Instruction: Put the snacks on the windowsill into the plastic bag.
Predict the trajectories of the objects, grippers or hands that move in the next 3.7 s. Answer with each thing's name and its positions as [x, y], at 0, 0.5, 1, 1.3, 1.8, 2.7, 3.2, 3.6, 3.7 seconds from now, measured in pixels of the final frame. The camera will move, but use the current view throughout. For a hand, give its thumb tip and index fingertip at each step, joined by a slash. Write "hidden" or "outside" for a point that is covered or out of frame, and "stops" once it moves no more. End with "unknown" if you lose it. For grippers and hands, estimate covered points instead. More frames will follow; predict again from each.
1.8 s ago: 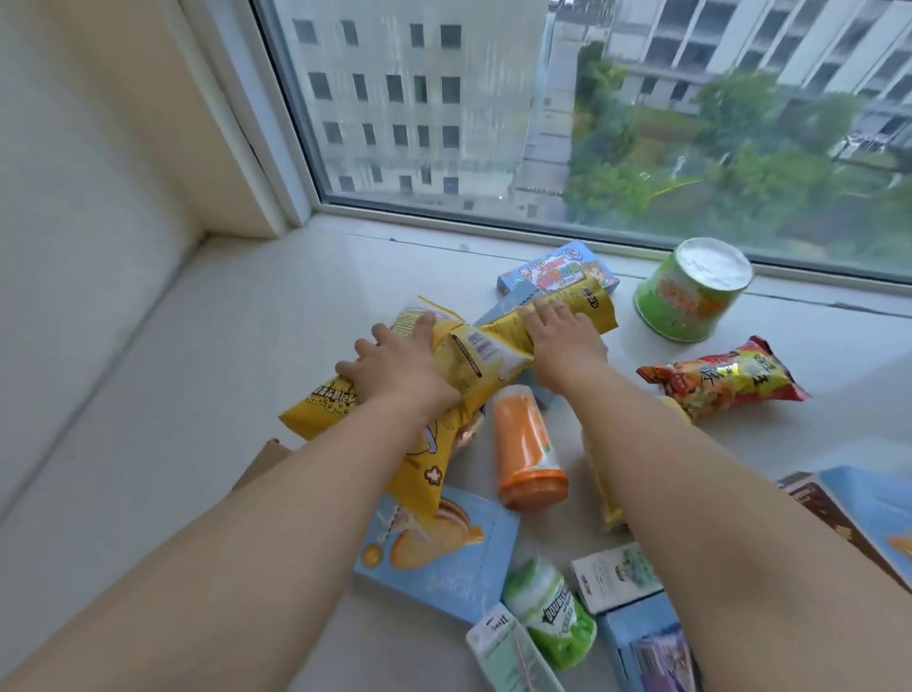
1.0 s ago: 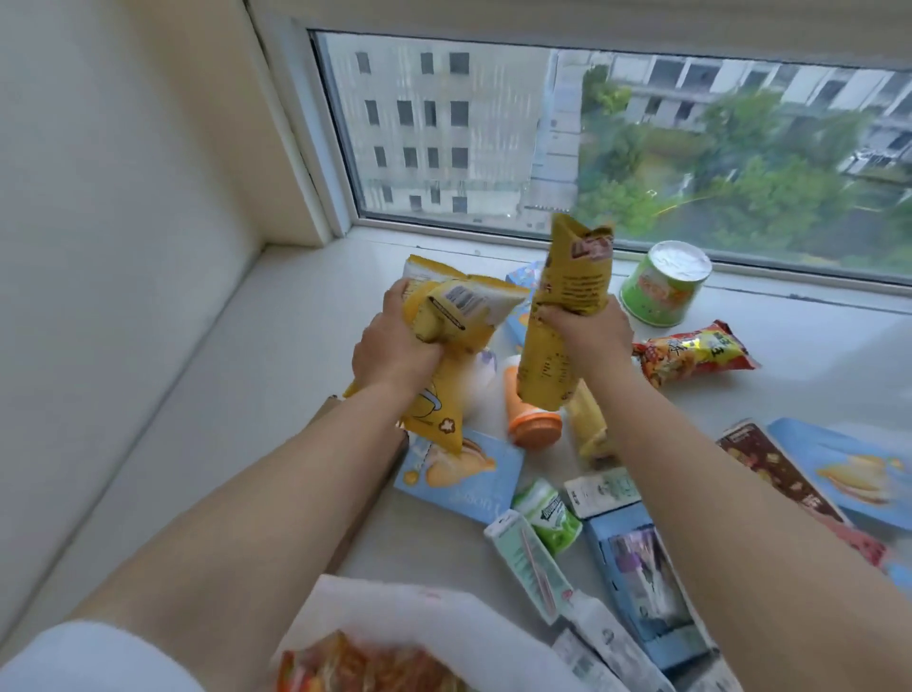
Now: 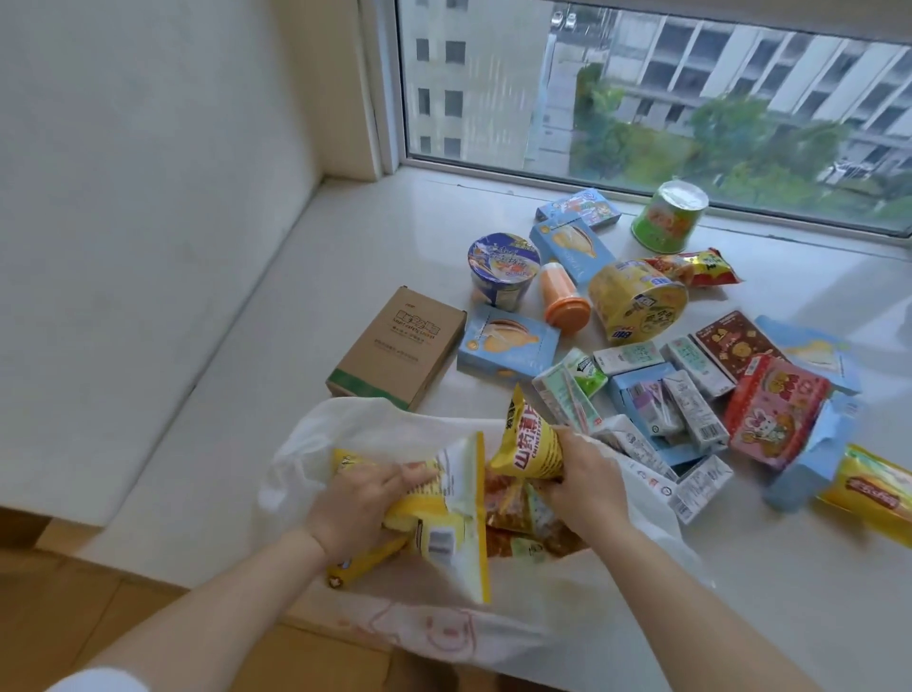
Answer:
yellow cartoon snack bags: [420, 507] [403, 461] [384, 505] [341, 572] [341, 572] [287, 475] [326, 469] stops
yellow yam chip bag: [527, 445] [511, 445] [507, 472] [440, 486] [407, 596] [397, 577] stops
white plastic bag: [456, 549] [456, 549] [456, 549] [476, 512] [467, 507] [419, 513] [372, 519] stops
left hand: [399, 531]/[432, 465] [382, 507]/[420, 434] [408, 514]/[439, 445] [341, 645]/[355, 608] outside [232, 473]/[245, 478] [315, 453]/[301, 379] [484, 450]/[497, 392] [506, 450]/[519, 393]
right hand: [540, 470]/[547, 428] [536, 467]/[537, 425] [518, 494]/[527, 444] [434, 526]/[448, 458] [429, 606]/[397, 544] [369, 511]/[358, 486] [351, 457]/[360, 422] [508, 480]/[515, 452] [532, 477]/[539, 453]

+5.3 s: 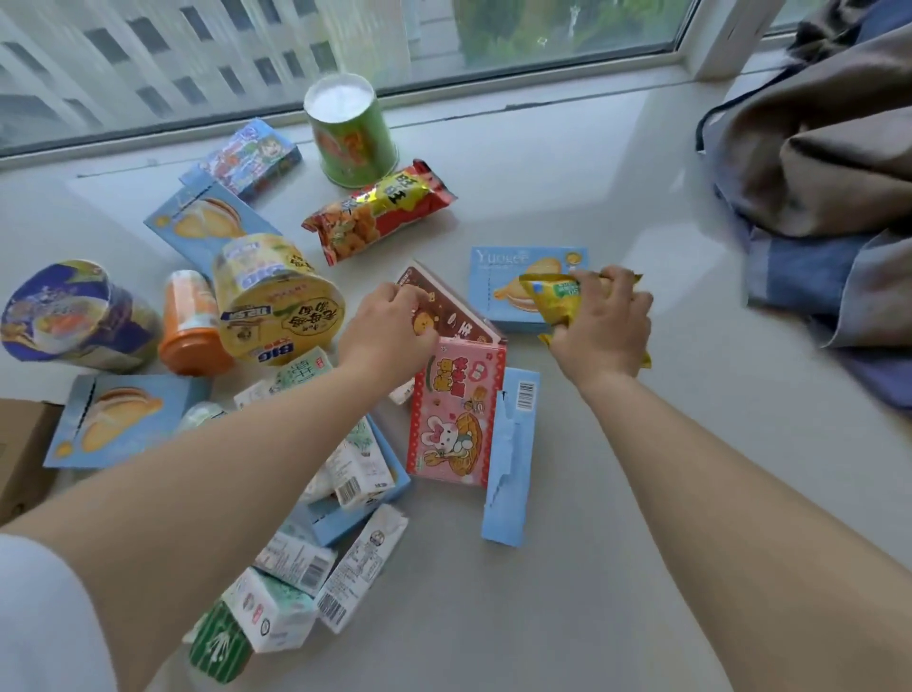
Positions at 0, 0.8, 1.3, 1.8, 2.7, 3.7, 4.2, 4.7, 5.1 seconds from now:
yellow Lay's chip bag: [577, 307] [464, 248] [417, 222] [139, 417] outside outside outside outside outside
red rice cracker bag: [379, 210] [392, 198] [387, 173] [83, 307] outside outside outside stops
left hand: [431, 316]/[424, 288] [384, 241]/[357, 204] [392, 255]/[365, 232] [119, 399]/[93, 359] outside outside outside outside outside
right hand: [563, 324]/[573, 274] [462, 261]/[452, 221] [412, 251]/[437, 173] [78, 484]/[173, 321] outside outside outside outside outside

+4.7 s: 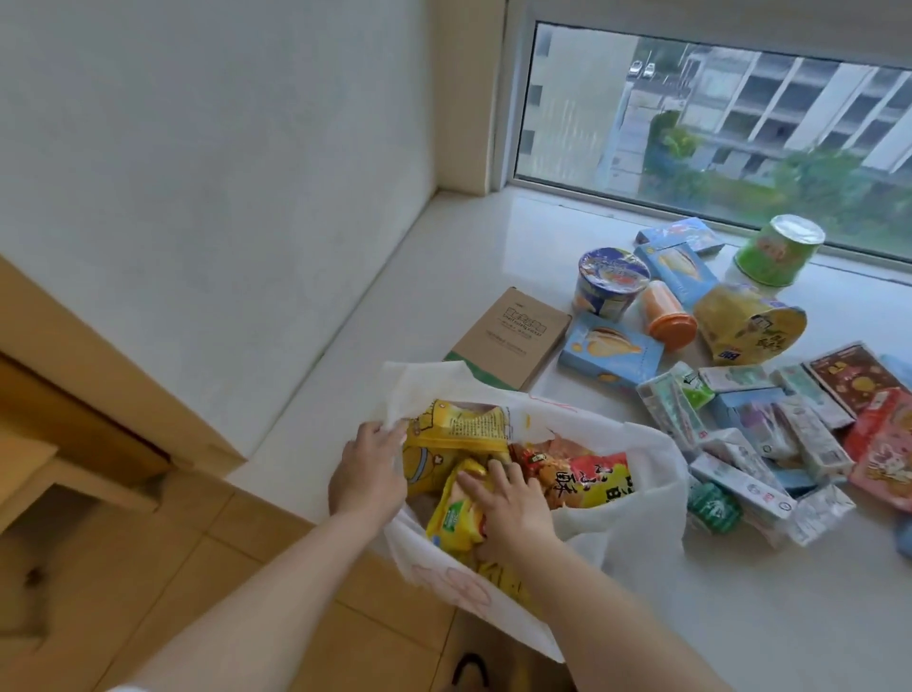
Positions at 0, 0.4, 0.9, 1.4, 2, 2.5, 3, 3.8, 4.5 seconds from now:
white plastic bag: [527, 499] [518, 477] stops
yellow Lay's chip bag: [459, 511] [527, 502] stops
white and green milk cartons: [671, 411] [671, 411] [671, 411] [690, 428] [691, 412] [742, 516] [768, 530] [516, 419] [580, 423]
pair of white milk cartons: [741, 474] [741, 474] [741, 474] [722, 460] [747, 456] [832, 517] [855, 546] [605, 441] [677, 347]
left hand: [393, 462]/[402, 419] [506, 441]/[511, 410] [661, 410]/[666, 389] [667, 410]/[700, 395] [689, 421]/[670, 399] [770, 525]/[713, 496] [789, 550]/[748, 524] [528, 451]/[495, 420] [564, 435]/[568, 402]
right hand: [469, 549]/[458, 465] [552, 439]/[553, 435] [743, 472]/[747, 454] [717, 483]/[744, 432] [731, 461]/[764, 441] [816, 502]/[854, 502] [848, 526]/[881, 537] [592, 432]/[610, 416] [663, 330]/[688, 342]

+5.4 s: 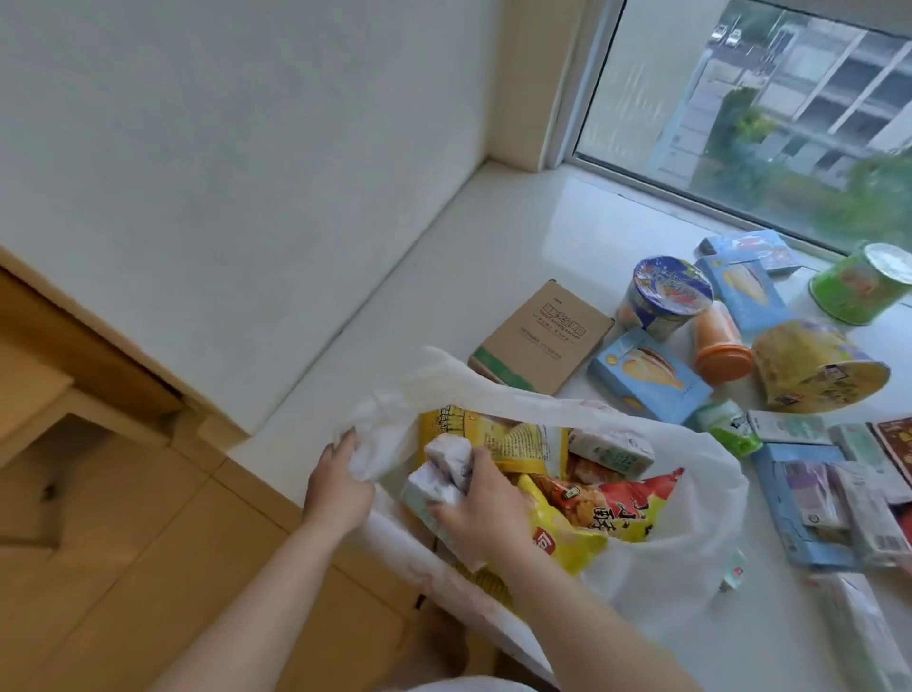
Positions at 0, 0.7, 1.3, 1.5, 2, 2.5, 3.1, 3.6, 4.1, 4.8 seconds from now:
white plastic bag: [542, 507] [554, 495] [523, 476] stops
pair of white milk cartons: [442, 485] [431, 510] hidden hidden hidden hidden hidden hidden [481, 526] [481, 526]
green gum bottle: [728, 427] [728, 427] [728, 427] [728, 427] [728, 427] [726, 445] [780, 487] [785, 491] [806, 420] [456, 462]
white milk carton: [732, 574] [732, 574] [732, 574] [732, 574] [735, 517] [849, 502] [876, 503] [865, 498] outside [552, 489]
white milk carton: [872, 514] [872, 514] [872, 514] [872, 514] [872, 514] [872, 514] [875, 490] [872, 486] outside [563, 441]
left hand: [363, 480]/[354, 423] [415, 475]/[410, 413] [656, 432]/[661, 404] [736, 442]/[743, 417] [726, 460]/[726, 437] [718, 453]/[739, 420] [813, 473]/[794, 485] [821, 478]/[815, 489] [865, 418]/[834, 415] [483, 477]/[441, 420]
right hand: [431, 493]/[463, 463] [428, 478]/[439, 461] [761, 465]/[763, 446] [757, 520]/[769, 492] [722, 542]/[745, 529] [837, 522]/[842, 505] [863, 517]/[851, 511] [853, 508]/[844, 502] [902, 448]/[884, 425] [564, 514]/[566, 459]

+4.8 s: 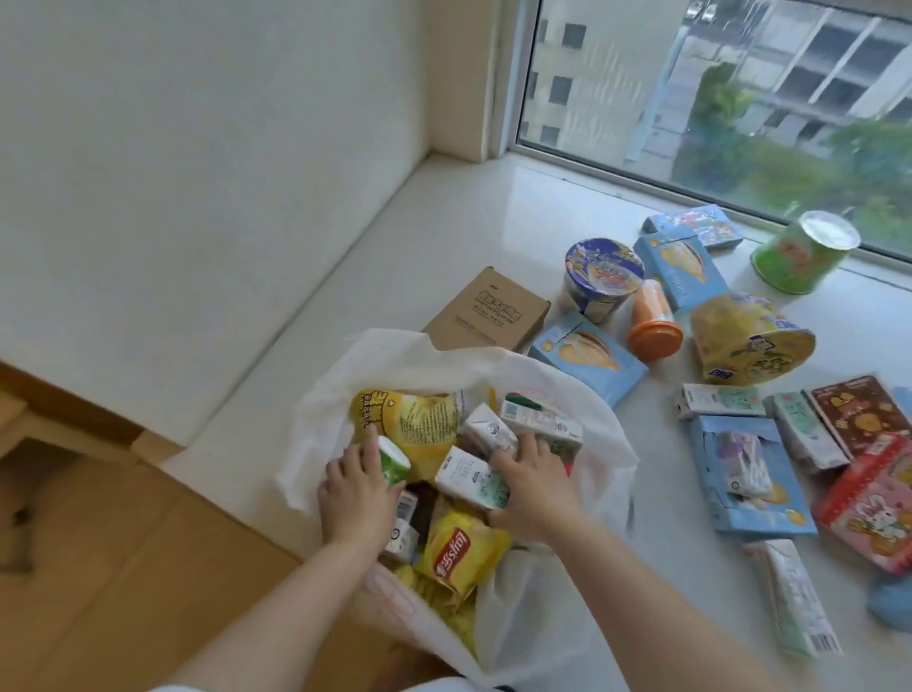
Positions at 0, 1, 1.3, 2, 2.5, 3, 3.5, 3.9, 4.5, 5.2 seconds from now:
green gum bottle: [388, 459] [390, 483] stops
white milk carton: [490, 431] [530, 406] [530, 406] [530, 406] [530, 406] [530, 406] hidden hidden hidden hidden
purple drink carton: [744, 464] [744, 464] [732, 457] [713, 458] [644, 391] [668, 372] [577, 335] [469, 415] [503, 467] [510, 478]
blue Yuose biscuit box: [752, 475] [752, 475] [761, 461] [741, 476] [664, 400] [685, 380] [601, 331] [494, 367] [510, 400] [545, 422]
white milk carton: [721, 401] [721, 401] [721, 401] [721, 401] [712, 400] [698, 444] [666, 412] [567, 445] [640, 441] [515, 403]
left hand: [407, 472]/[363, 419] [715, 463]/[686, 442] [749, 455]/[724, 474] [748, 458]/[732, 470] [676, 388]/[631, 380] [703, 372]/[645, 362] [621, 344]/[564, 326] [495, 429]/[448, 367] [532, 482]/[526, 401] [408, 402]/[411, 373]
right hand: [484, 503]/[489, 448] [745, 474]/[775, 475] [721, 469]/[754, 470] [784, 470]/[760, 484] [728, 409]/[727, 380] [703, 451]/[721, 439] [683, 391]/[676, 401] [561, 417]/[575, 430] [636, 417]/[634, 434] [504, 379]/[522, 392]

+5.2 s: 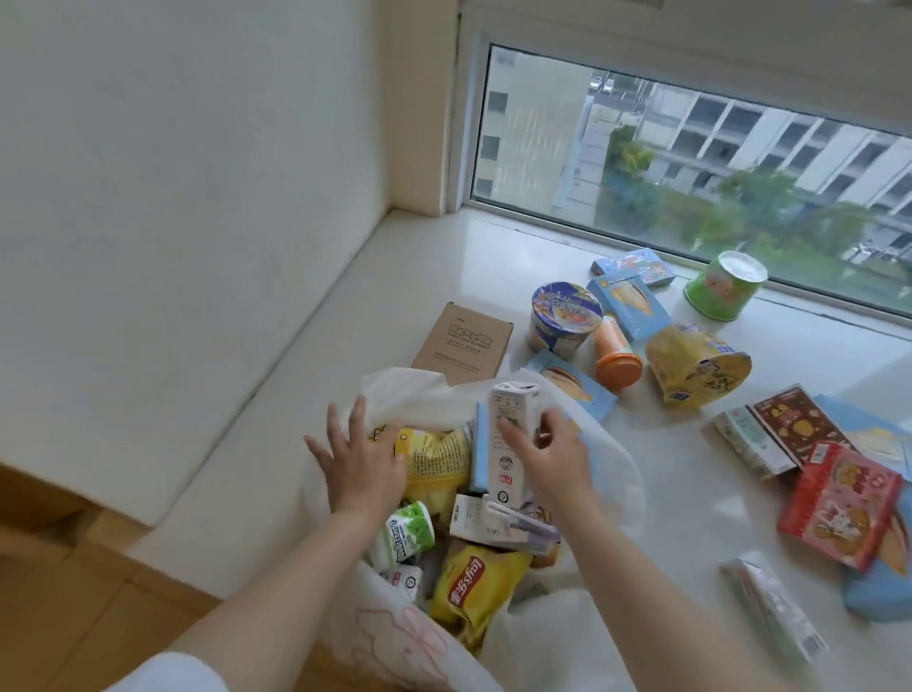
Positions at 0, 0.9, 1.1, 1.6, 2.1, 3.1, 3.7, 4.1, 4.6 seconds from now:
white plastic bag: [477, 535] [491, 507] [493, 518] [446, 537] stops
white milk carton: [510, 442] [377, 493] [401, 501] [401, 501] [401, 501] [401, 501] [401, 501] [401, 501] hidden
blue Yuose biscuit box: [570, 385] [570, 385] [570, 385] [570, 385] [564, 392] [605, 470] [597, 455] [603, 339] [460, 460]
orange snack cup: [614, 352] [614, 352] [614, 352] [614, 352] [613, 348] [639, 387] [649, 404] [668, 312] [585, 354]
left hand: [407, 451]/[406, 422] [324, 448]/[342, 402] [369, 438]/[371, 422] [539, 354]/[537, 342] [549, 369]/[526, 351] [586, 429]/[552, 432] [598, 412]/[568, 421] [617, 322]/[596, 307] [455, 487]/[430, 447]
right hand: [506, 420]/[522, 431] [394, 484]/[376, 447] [429, 455]/[416, 445] [617, 374]/[608, 366] [613, 368]/[635, 354] [631, 393]/[662, 400] [642, 407]/[671, 416] [670, 318]/[686, 335] [603, 378]/[597, 378]

